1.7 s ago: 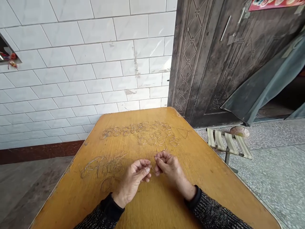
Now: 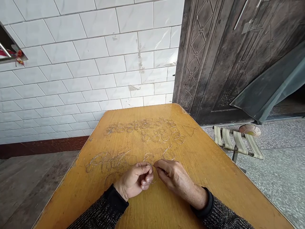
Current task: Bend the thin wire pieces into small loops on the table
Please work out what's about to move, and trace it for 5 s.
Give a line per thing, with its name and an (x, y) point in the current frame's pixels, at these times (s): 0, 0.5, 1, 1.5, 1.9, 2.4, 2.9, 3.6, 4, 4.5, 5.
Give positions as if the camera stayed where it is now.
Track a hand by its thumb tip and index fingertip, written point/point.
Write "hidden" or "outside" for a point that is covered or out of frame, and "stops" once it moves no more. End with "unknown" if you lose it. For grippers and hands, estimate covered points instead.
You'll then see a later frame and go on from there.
left hand: (151, 168)/(149, 174) (153, 164)/(153, 175) (147, 160)/(150, 166) (146, 160)/(148, 166) (149, 161)/(150, 161) (146, 159)/(147, 162) (146, 158)/(146, 162) (145, 158)/(145, 161) (146, 160)/(147, 155) (147, 160)/(145, 157) (146, 160)/(145, 158)
right hand: (159, 168)/(158, 175) (159, 167)/(158, 173) (150, 169)/(150, 170) (152, 169)/(149, 171) (152, 165)/(152, 167) (154, 163)/(155, 165) (154, 163)/(154, 170) (154, 165)/(154, 173) (154, 160)/(156, 170) (153, 161)/(157, 170) (153, 161)/(156, 167)

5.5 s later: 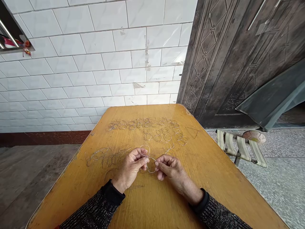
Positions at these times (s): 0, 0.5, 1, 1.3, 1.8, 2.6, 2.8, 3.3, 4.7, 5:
thin bent metal wire: (152, 159) (153, 158) (153, 157) (161, 154) (169, 151) (154, 158) (147, 158) (146, 157) (149, 153) (150, 151)
left hand: (150, 159)/(147, 155) (149, 158)/(149, 159) (148, 157)/(147, 154) (148, 157)/(146, 153) (150, 159)/(149, 158) (133, 144)/(132, 142) (134, 146)/(134, 143) (143, 154)/(145, 153) (139, 149)/(139, 147) (142, 150)/(145, 153)
right hand: (154, 161)/(157, 168) (155, 159)/(157, 166) (156, 159)/(158, 166) (169, 149)/(169, 156) (184, 149)/(185, 154) (166, 155)/(165, 160) (153, 157)/(151, 158) (153, 156)/(152, 158) (156, 152)/(153, 155) (156, 149)/(159, 158)

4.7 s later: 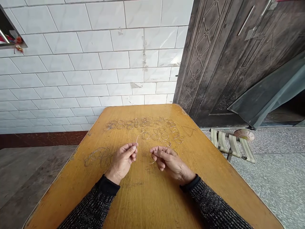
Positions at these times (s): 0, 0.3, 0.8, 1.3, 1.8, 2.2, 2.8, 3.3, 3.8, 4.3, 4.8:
thin bent metal wire: (148, 151) (149, 149) (151, 156) (153, 147) (150, 149) (150, 150) (150, 151) (151, 155) (149, 156) (149, 157) (146, 155)
left hand: (137, 148)/(138, 146) (141, 149)/(143, 151) (146, 155)/(149, 156) (140, 150)/(141, 147) (143, 153)/(143, 150) (141, 151)/(142, 151) (143, 152)/(143, 151) (146, 155)/(148, 154) (147, 158)/(151, 157) (147, 154)/(150, 162) (139, 152)/(141, 155)
right hand: (154, 150)/(152, 154) (154, 148)/(157, 156) (152, 152)/(153, 158) (162, 144)/(162, 146) (159, 145)/(158, 145) (157, 147)/(155, 147) (156, 147)/(152, 146) (154, 153)/(148, 152) (153, 156)/(147, 156) (152, 158)/(145, 159) (150, 154)/(146, 149)

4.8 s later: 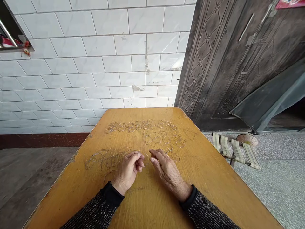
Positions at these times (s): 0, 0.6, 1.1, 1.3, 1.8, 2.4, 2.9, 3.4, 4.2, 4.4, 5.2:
thin bent metal wire: (148, 158) (149, 157) (152, 161) (155, 163) (157, 168) (158, 169) (154, 174) (155, 158) (150, 157) (150, 159) (151, 168)
left hand: (141, 155)/(143, 159) (145, 160)/(147, 166) (148, 162)/(151, 168) (152, 165)/(154, 172) (153, 169)/(154, 178) (152, 169)/(155, 178) (154, 173)/(153, 181) (144, 153)/(152, 157) (143, 153)/(143, 155) (142, 151)/(140, 153) (148, 164)/(147, 171)
right hand: (152, 158)/(148, 153) (159, 159)/(153, 155) (163, 149)/(161, 154) (164, 149)/(163, 156) (162, 150)/(163, 162) (161, 156)/(153, 155) (160, 165)/(152, 166) (166, 151)/(160, 146) (156, 156)/(152, 153) (156, 157)/(152, 155) (158, 166)/(155, 170)

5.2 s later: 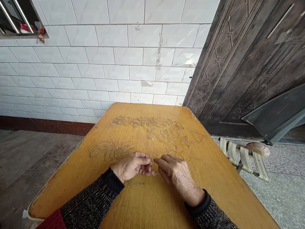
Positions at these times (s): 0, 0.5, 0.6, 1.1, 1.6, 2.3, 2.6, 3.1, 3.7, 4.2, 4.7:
thin bent metal wire: (154, 164) (154, 164) (154, 163) (153, 161) (154, 158) (154, 164) (154, 162) (155, 157) (157, 157) (155, 154) (152, 155)
left hand: (152, 160)/(150, 166) (154, 163)/(152, 169) (154, 163)/(152, 169) (153, 158)/(152, 165) (149, 156)/(149, 159) (152, 162)/(151, 167) (152, 160)/(152, 166) (148, 150)/(153, 156) (149, 158)/(150, 158) (151, 156)/(150, 154) (148, 150)/(149, 157)
right hand: (161, 163)/(157, 166) (162, 163)/(159, 168) (161, 163)/(159, 168) (159, 161)/(154, 158) (161, 158)/(154, 157) (158, 161)/(158, 165) (157, 160)/(159, 165) (159, 155)/(160, 161) (165, 148)/(164, 151) (156, 154)/(156, 160) (154, 160)/(156, 167)

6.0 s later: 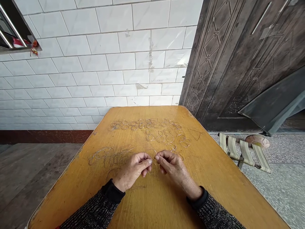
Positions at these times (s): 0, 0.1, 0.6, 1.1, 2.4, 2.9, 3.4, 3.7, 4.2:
left hand: (153, 159)/(152, 164) (153, 159)/(153, 165) (153, 160)/(152, 165) (149, 155)/(149, 161) (152, 159)/(152, 165) (152, 160)/(154, 165) (152, 158)/(153, 163) (150, 157)/(152, 161) (148, 158)/(150, 154)

